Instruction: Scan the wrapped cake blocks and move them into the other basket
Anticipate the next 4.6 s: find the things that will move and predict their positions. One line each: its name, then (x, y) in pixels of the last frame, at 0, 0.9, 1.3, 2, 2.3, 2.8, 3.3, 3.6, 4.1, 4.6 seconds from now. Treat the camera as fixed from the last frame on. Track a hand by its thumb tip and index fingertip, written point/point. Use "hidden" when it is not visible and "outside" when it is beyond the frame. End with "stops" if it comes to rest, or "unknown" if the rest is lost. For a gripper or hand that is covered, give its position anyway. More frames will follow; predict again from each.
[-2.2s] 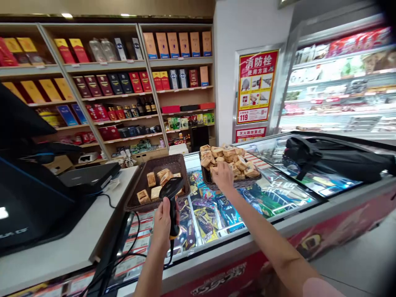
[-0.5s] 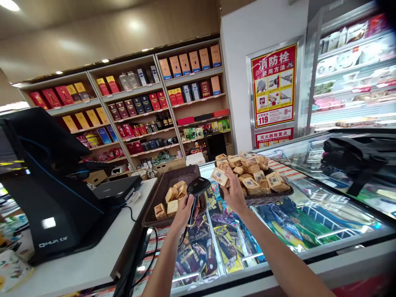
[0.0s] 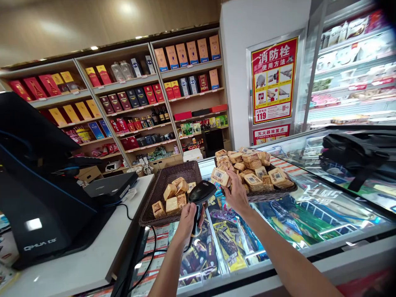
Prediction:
black handheld barcode scanner: (200, 199) (178, 194) (188, 194) (203, 198) (196, 196) (195, 196) (194, 196) (195, 196) (201, 197) (185, 196)
wrapped cake block: (220, 177) (194, 178) hidden hidden hidden hidden hidden hidden hidden hidden
wrapped cake block: hidden hidden hidden (230, 181) (230, 171) (229, 169) (231, 167) (227, 171) (225, 173) (209, 178)
left hand: (195, 202)/(204, 207) (175, 197)/(185, 204) (186, 196)/(194, 203) (201, 202)/(206, 210) (194, 200)/(201, 208) (192, 199)/(200, 205) (191, 199)/(200, 206) (192, 199)/(201, 206) (197, 202)/(205, 208) (181, 198)/(191, 204)
right hand: (225, 184)/(226, 172) (194, 181)/(195, 175) (226, 176)/(230, 171) (232, 185)/(230, 177) (231, 172)/(237, 165) (230, 171)/(237, 166) (230, 171)/(237, 164) (228, 172)/(232, 166) (232, 169)/(232, 168) (215, 175)/(214, 175)

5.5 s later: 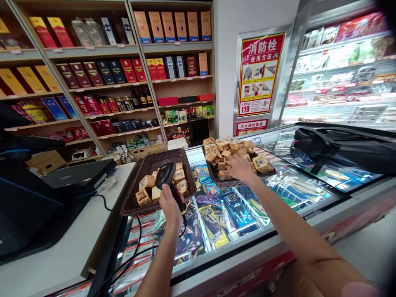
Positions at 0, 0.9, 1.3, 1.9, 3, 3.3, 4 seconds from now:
black handheld barcode scanner: (167, 181) (193, 184) (196, 185) (149, 182) (174, 180) (179, 180) (184, 182)
wrapped cake block: hidden (215, 165) (213, 165) (186, 166) (174, 161) stops
wrapped cake block: hidden hidden hidden (225, 176) (226, 174) (228, 170) (221, 159)
left hand: (164, 185)/(174, 188) (190, 186)/(194, 197) (193, 188)/(197, 199) (146, 186)/(161, 189) (171, 182)/(179, 187) (177, 183)/(184, 190) (183, 184)/(190, 192)
right hand: (222, 167)/(228, 163) (216, 170)/(218, 158) (214, 172)/(216, 159) (189, 172)/(190, 163) (226, 173)/(228, 170) (229, 168)/(228, 165) (221, 166)/(223, 155)

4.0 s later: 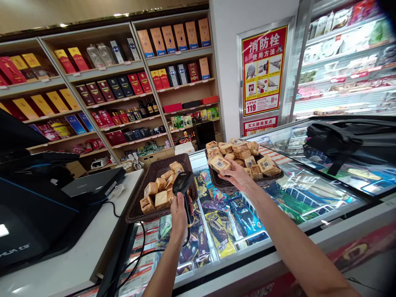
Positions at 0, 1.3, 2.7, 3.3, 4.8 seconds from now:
black handheld barcode scanner: (183, 189) (169, 188) (164, 187) (170, 187) (146, 195)
wrapped cake block: (220, 164) (207, 171) hidden hidden hidden
wrapped cake block: (266, 164) (266, 164) (265, 164) (207, 167) (177, 179)
left hand: (180, 192)/(189, 199) (165, 191)/(176, 198) (161, 190)/(173, 195) (165, 189)/(177, 195) (132, 197)/(151, 198)
right hand: (221, 171)/(224, 159) (208, 179)/(211, 164) (257, 164)/(266, 162) (206, 173)/(211, 161) (178, 186)/(180, 173)

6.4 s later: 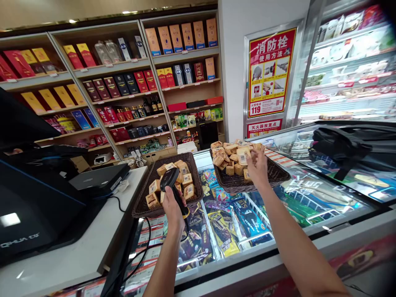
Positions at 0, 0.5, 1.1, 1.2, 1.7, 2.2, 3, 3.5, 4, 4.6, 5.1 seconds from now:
black handheld barcode scanner: (171, 184) (181, 184) (192, 187) (191, 187) (145, 189) (164, 184) (174, 183) (185, 184) (196, 187) (153, 186) (147, 189)
wrapped cake block: (244, 156) (210, 173) (213, 170) (212, 172) (173, 178) hidden hidden hidden hidden hidden hidden
wrapped cake block: (247, 174) (247, 174) (247, 174) (247, 174) (247, 174) (247, 174) (247, 173) (217, 171) (217, 172) (190, 180) (173, 173)
left hand: (167, 186)/(178, 192) (179, 186)/(187, 194) (187, 190)/(194, 195) (187, 190)/(194, 195) (140, 192)/(154, 193) (161, 186)/(171, 191) (171, 187)/(181, 190) (181, 186)/(189, 196) (193, 191)/(198, 198) (151, 191)/(163, 195) (144, 194)/(157, 194)
right hand: (247, 158)/(250, 150) (211, 178)/(212, 167) (217, 174)/(215, 164) (216, 175)/(215, 165) (180, 181)/(178, 174) (237, 172)/(243, 165) (243, 174)/(244, 171) (216, 178)/(221, 165) (217, 179)/(221, 165) (191, 186)/(195, 173) (173, 179)/(178, 172)

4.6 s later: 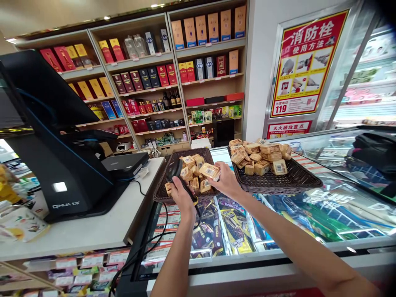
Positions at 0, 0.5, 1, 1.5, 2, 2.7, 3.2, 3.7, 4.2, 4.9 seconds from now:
black handheld barcode scanner: (176, 172) (171, 174) (189, 171) (194, 171) (206, 174) (220, 179) (187, 171) (182, 171) (193, 172) (206, 174)
wrapped cake block: (210, 172) (192, 163) hidden hidden hidden hidden hidden hidden hidden hidden
wrapped cake block: hidden hidden (238, 155) (238, 150) (242, 163) (244, 160) (226, 169) (200, 173) hidden hidden
wrapped cake block: hidden hidden hidden hidden hidden hidden hidden hidden (270, 147) (248, 159)
left hand: (175, 176)/(184, 182) (168, 178)/(178, 181) (187, 173)/(194, 180) (193, 174)/(201, 183) (203, 175)/(209, 184) (217, 183)/(222, 191) (186, 173)/(192, 181) (181, 173)/(188, 181) (194, 172)/(198, 178) (207, 176)/(207, 185)
right hand: (210, 177)/(214, 165) (191, 169)/(196, 163) (243, 157)/(246, 152) (234, 151)/(242, 149) (249, 159)/(247, 157) (250, 161)/(249, 154) (233, 167)/(230, 164) (216, 177)/(212, 170) (265, 153)/(282, 144) (245, 168)/(254, 152)

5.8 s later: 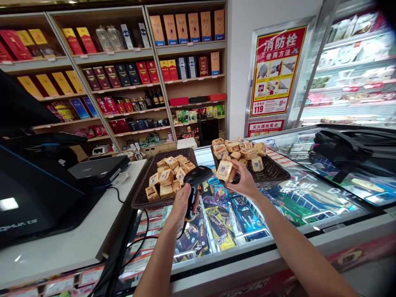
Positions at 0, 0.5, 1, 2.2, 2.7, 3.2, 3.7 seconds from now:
black handheld barcode scanner: (196, 181) (118, 184) (160, 175) (196, 180) (197, 181) (148, 180) (175, 176)
wrapped cake block: (226, 171) (166, 184) (181, 176) (181, 176) (181, 176) (181, 176) hidden
wrapped cake block: hidden hidden (224, 163) (221, 165) (220, 169) (185, 188) (190, 183)
left hand: (190, 182)/(199, 191) (117, 189)/(131, 189) (158, 179)/(169, 183) (193, 184)/(199, 191) (194, 185)/(199, 192) (148, 185)/(159, 188) (174, 179)/(182, 184)
right hand: (227, 181)/(230, 161) (176, 193)/(171, 172) (223, 164)/(220, 157) (224, 175)/(226, 166) (222, 178)/(225, 168) (194, 194)/(192, 186) (241, 159)/(244, 154)

